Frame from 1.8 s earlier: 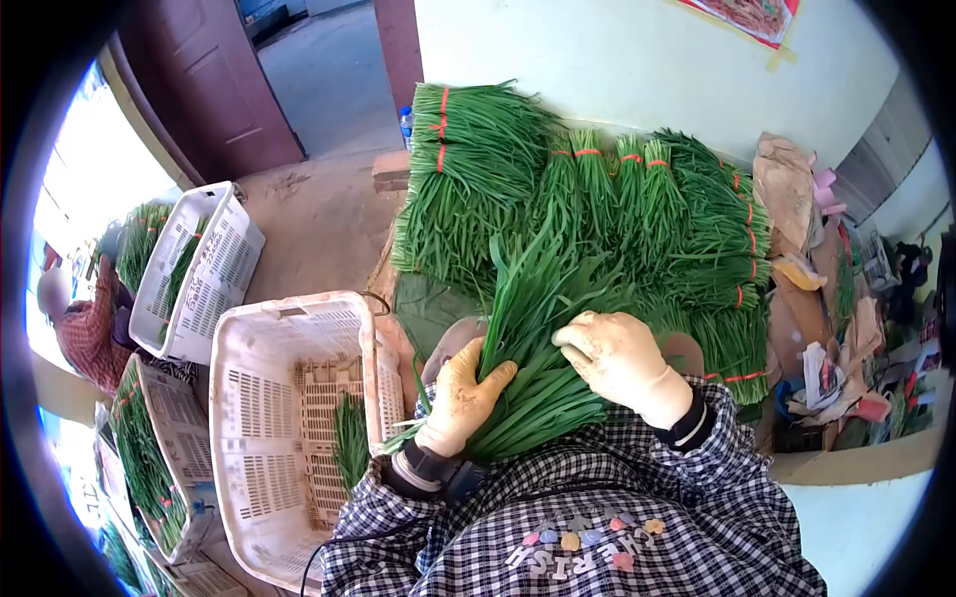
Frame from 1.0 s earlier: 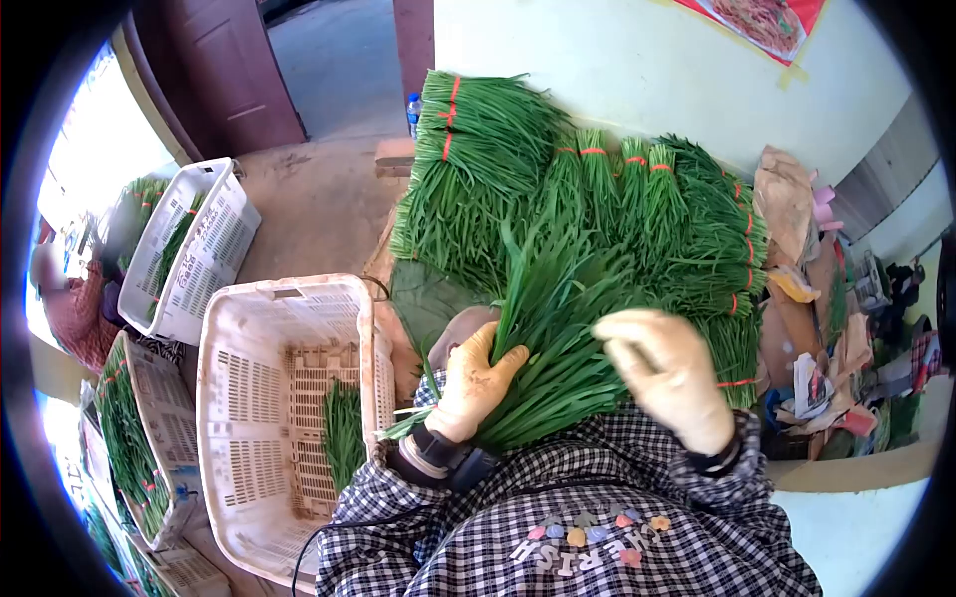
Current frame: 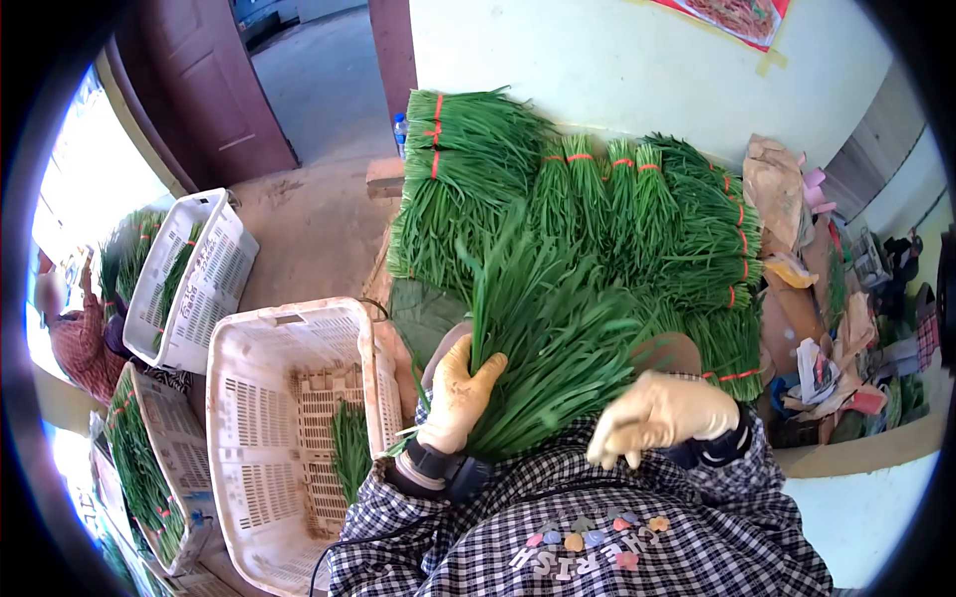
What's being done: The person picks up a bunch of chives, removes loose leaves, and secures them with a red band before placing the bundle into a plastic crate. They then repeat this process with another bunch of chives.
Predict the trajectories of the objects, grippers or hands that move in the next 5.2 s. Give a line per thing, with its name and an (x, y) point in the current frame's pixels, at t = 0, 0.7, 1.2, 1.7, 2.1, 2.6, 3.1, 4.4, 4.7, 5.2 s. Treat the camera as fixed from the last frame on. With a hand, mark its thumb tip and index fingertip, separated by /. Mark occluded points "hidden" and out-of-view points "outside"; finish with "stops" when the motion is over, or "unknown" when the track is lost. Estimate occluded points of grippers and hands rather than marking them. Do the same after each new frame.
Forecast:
chive bundle with red band: (530, 358) (531, 367) (534, 385) (524, 372) (460, 332) (255, 351) (350, 475) (347, 472) (334, 474) (334, 474)
chive bundle with knotted red band: (708, 343) (708, 343) (708, 343) (708, 343) (708, 343) (708, 343) (708, 343) (708, 343) (708, 343) (683, 320)
left hand: (501, 351)/(500, 332) (506, 349)/(505, 330) (443, 387)/(424, 338) (500, 460)/(448, 370) (440, 386)/(440, 355) (265, 405)/(240, 369) (358, 525)/(325, 489) (351, 490)/(317, 475) (329, 401)/(299, 368) (505, 389)/(508, 340)
right hand: (608, 449)/(592, 450) (588, 378)/(577, 371) (599, 377)/(586, 367) (596, 363)/(571, 355) (659, 305)/(639, 287) (585, 350)/(576, 336) (517, 372)/(517, 358) (613, 305)/(611, 287) (714, 337)/(713, 327) (672, 357)/(700, 338)

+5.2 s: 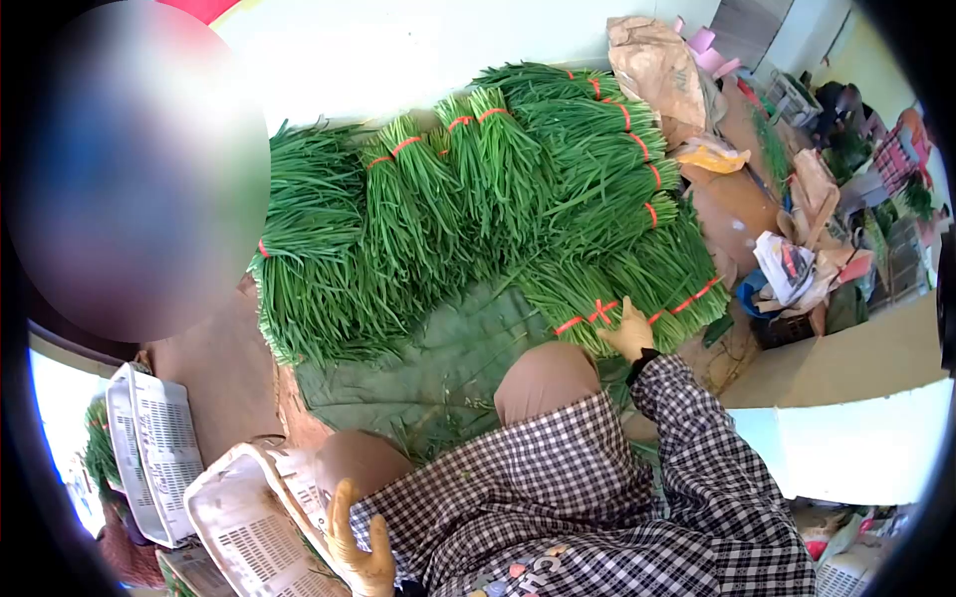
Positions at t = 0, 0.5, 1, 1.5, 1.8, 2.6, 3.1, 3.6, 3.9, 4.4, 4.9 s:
chive bundle with knotted red band: (592, 291) (592, 303) (595, 284) (299, 460) (286, 434) (303, 397) (330, 392) (376, 379) (352, 455) (384, 463) (387, 465)
left hand: (374, 521)/(343, 484) (414, 493)/(388, 458) (461, 497)/(431, 449) (301, 511)/(319, 485) (318, 507)/(322, 468) (304, 476)/(318, 437) (320, 462)/(341, 430) (325, 462)/(350, 432) (302, 493)/(317, 471) (341, 539)/(292, 513) (395, 549)/(380, 514)
right hand: (600, 328)/(627, 290) (599, 338)/(599, 315) (671, 385)/(655, 347) (383, 553)/(336, 480) (350, 521)/(322, 487) (298, 454)/(287, 394) (331, 436)/(329, 388) (418, 477)/(406, 428) (391, 526)/(372, 496) (402, 505)/(394, 481) (432, 526)/(444, 509)

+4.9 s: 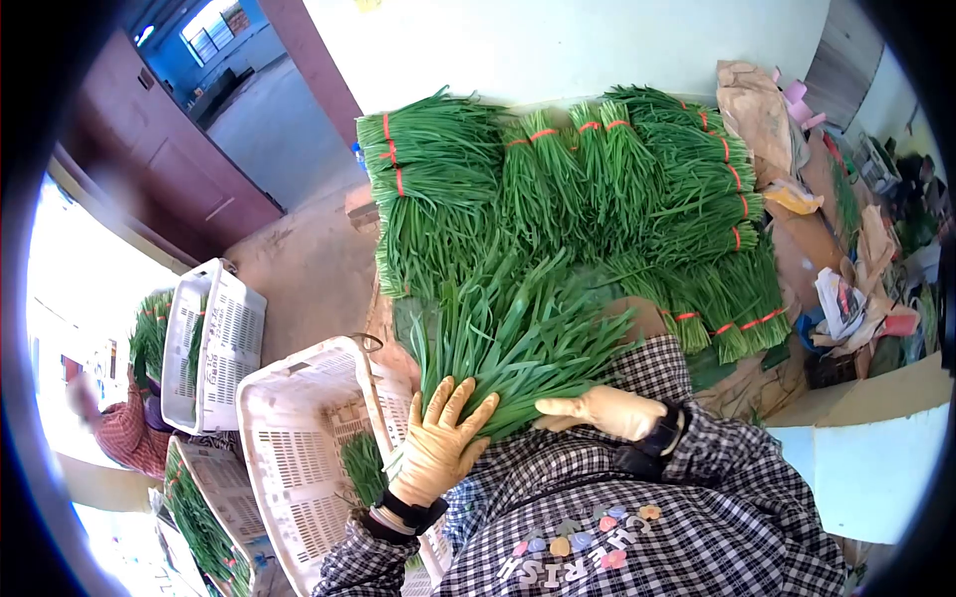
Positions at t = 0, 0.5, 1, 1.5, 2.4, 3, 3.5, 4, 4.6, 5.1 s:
chive bundle with knotted red band: (505, 358) (498, 367) (497, 369) (496, 367) (485, 366) (468, 366) (468, 348) (455, 372) (449, 372) (442, 371)
right hand: (540, 408)/(542, 411) (587, 315)/(578, 306) (556, 334)/(547, 318) (556, 314)/(563, 312) (517, 363)/(507, 350) (466, 362)/(476, 362) (612, 281)/(611, 277) (482, 357)/(472, 333) (529, 383)/(515, 380) (562, 331)/(556, 318)

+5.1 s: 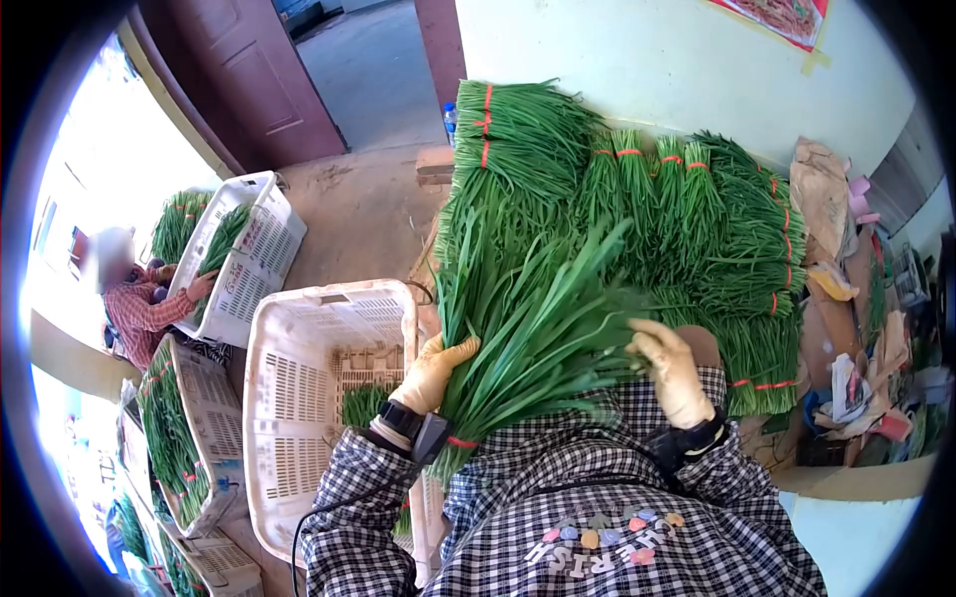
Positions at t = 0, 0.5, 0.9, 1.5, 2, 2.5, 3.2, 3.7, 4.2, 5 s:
chive bundle with knotted red band: (508, 340) (515, 337) (514, 336) (499, 399) (357, 406) (248, 428) (345, 450) (345, 445) (338, 435) (338, 435)
left hand: (474, 334)/(484, 329) (475, 334)/(486, 327) (478, 333)/(487, 329) (527, 397)/(493, 325) (407, 442)/(394, 391) (282, 450)/(279, 441) (356, 478)/(333, 476) (347, 476)/(327, 473) (374, 435)/(369, 437) (508, 401)/(508, 388)
right hand: (640, 331)/(630, 321) (644, 335)/(638, 315) (593, 337)/(592, 324) (662, 318)/(651, 299) (629, 336)/(623, 307) (603, 340)/(596, 315) (564, 359)/(560, 337) (587, 349)/(585, 325) (615, 354)/(608, 329) (739, 385)/(741, 380)

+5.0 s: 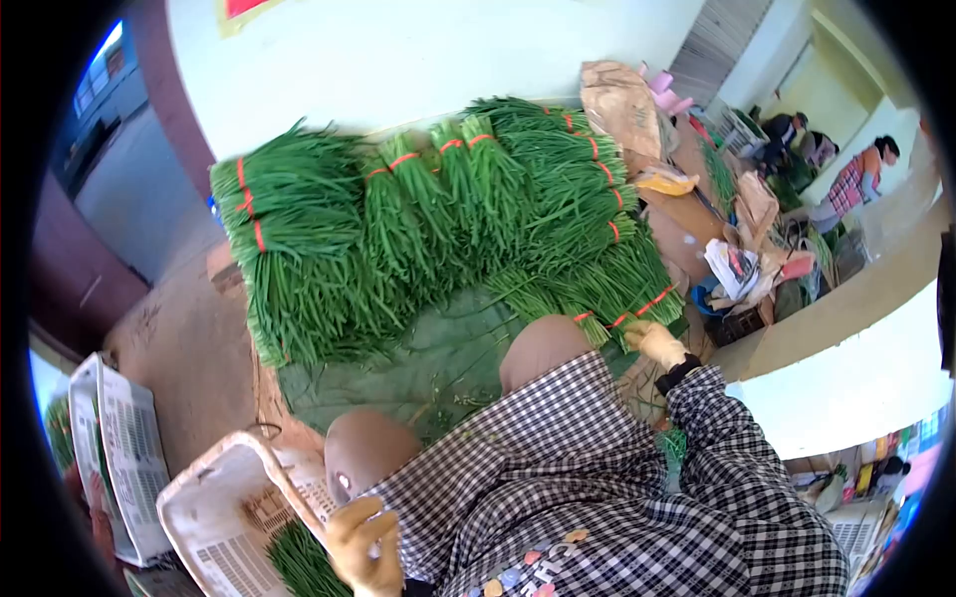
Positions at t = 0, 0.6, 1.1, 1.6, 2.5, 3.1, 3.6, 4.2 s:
chive bundle with red band: (600, 296) (608, 291) (597, 297) (626, 312) (474, 327) (460, 349) (441, 344) (433, 353)
left hand: (399, 521)/(388, 514) (477, 425)/(470, 384) (483, 424)/(476, 392) (489, 414)/(485, 382) (427, 337)/(507, 318) (412, 351)/(460, 322) (399, 350)/(445, 322) (421, 348)/(464, 327)
right hand: (624, 334)/(623, 326) (612, 322)/(628, 303) (627, 337)/(637, 307) (652, 345)/(641, 346) (624, 352)/(591, 332) (535, 397)/(534, 384) (623, 388)/(623, 375) (547, 420)/(539, 410)

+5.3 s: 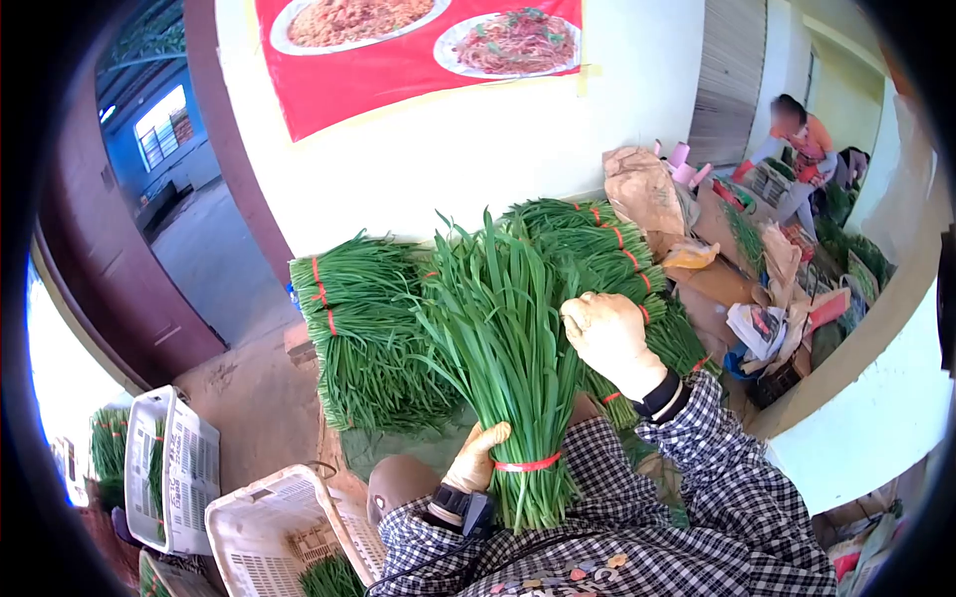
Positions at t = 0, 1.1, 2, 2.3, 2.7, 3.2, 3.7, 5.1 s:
chive bundle with red band: (508, 366) (557, 370) (583, 346) (624, 393) (621, 398) (624, 394) (642, 387) (627, 391)
left hand: (507, 422)/(517, 397) (530, 419)/(547, 411) (583, 422)/(559, 377) (622, 437)/(579, 375) (603, 406)/(602, 397) (598, 407)/(598, 396) unknown
right hand: (570, 317)/(578, 319) (628, 329)/(625, 315) (652, 385)/(635, 369) (650, 406)/(639, 388) (682, 416)/(667, 393) (765, 372)/(768, 354) (684, 402)/(687, 395) (728, 361)/(732, 365)

